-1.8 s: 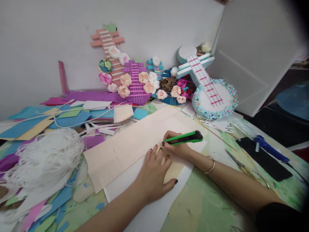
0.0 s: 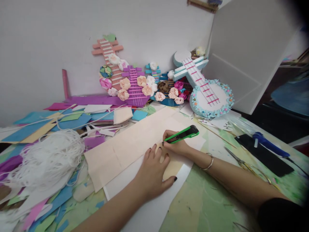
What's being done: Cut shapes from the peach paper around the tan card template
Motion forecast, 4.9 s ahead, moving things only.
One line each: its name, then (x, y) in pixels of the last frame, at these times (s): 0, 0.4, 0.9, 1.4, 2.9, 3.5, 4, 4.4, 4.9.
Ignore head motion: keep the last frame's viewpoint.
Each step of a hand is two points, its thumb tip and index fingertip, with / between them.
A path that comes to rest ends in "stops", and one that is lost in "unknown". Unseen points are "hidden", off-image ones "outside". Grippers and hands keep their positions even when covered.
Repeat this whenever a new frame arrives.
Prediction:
green and black utility knife: (181, 135) (181, 135) (181, 135) (181, 135) (182, 135) (185, 133) (192, 145) stops
right hand: (166, 144)/(166, 143) (166, 144)/(166, 143) (165, 145)/(166, 143) (166, 145)/(167, 144) (166, 146)/(168, 144) (168, 143)/(169, 141) (173, 147)/(169, 145) stops

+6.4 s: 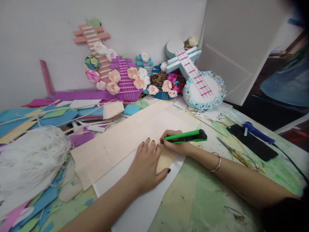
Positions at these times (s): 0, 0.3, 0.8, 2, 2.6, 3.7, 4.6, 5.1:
green and black utility knife: (184, 137) (185, 137) (185, 137) (187, 138) (188, 139) (191, 140) (189, 140) (188, 141)
right hand: (165, 142)/(161, 142) (166, 142)/(161, 142) (166, 143)/(162, 143) (167, 144)/(164, 144) (167, 145)/(165, 145) (170, 147)/(167, 147) (167, 144)/(165, 144) (167, 144)/(164, 144)

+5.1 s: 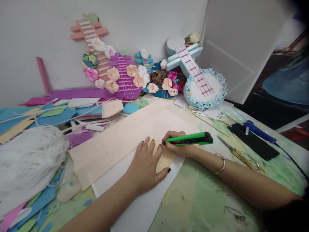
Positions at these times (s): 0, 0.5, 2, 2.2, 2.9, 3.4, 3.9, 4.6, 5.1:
green and black utility knife: (188, 140) (189, 139) (194, 147) (194, 147) (196, 148) stops
right hand: (167, 143)/(164, 143) (168, 143)/(165, 143) (176, 151)/(170, 148) (177, 152)/(171, 149) stops

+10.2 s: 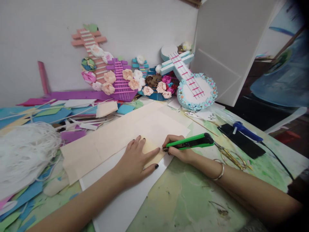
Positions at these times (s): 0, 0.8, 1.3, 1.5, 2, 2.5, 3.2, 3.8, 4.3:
green and black utility knife: (189, 143) (189, 144) (189, 143) (188, 143) (190, 143) (189, 145) (190, 146) (196, 143) (160, 115)
right hand: (170, 150)/(165, 149) (170, 151)/(165, 150) (170, 151)/(165, 150) (170, 151)/(165, 151) (170, 151)/(166, 151) (171, 152)/(167, 152) (171, 153)/(166, 152) (171, 145)/(167, 143) (144, 122)/(140, 121)

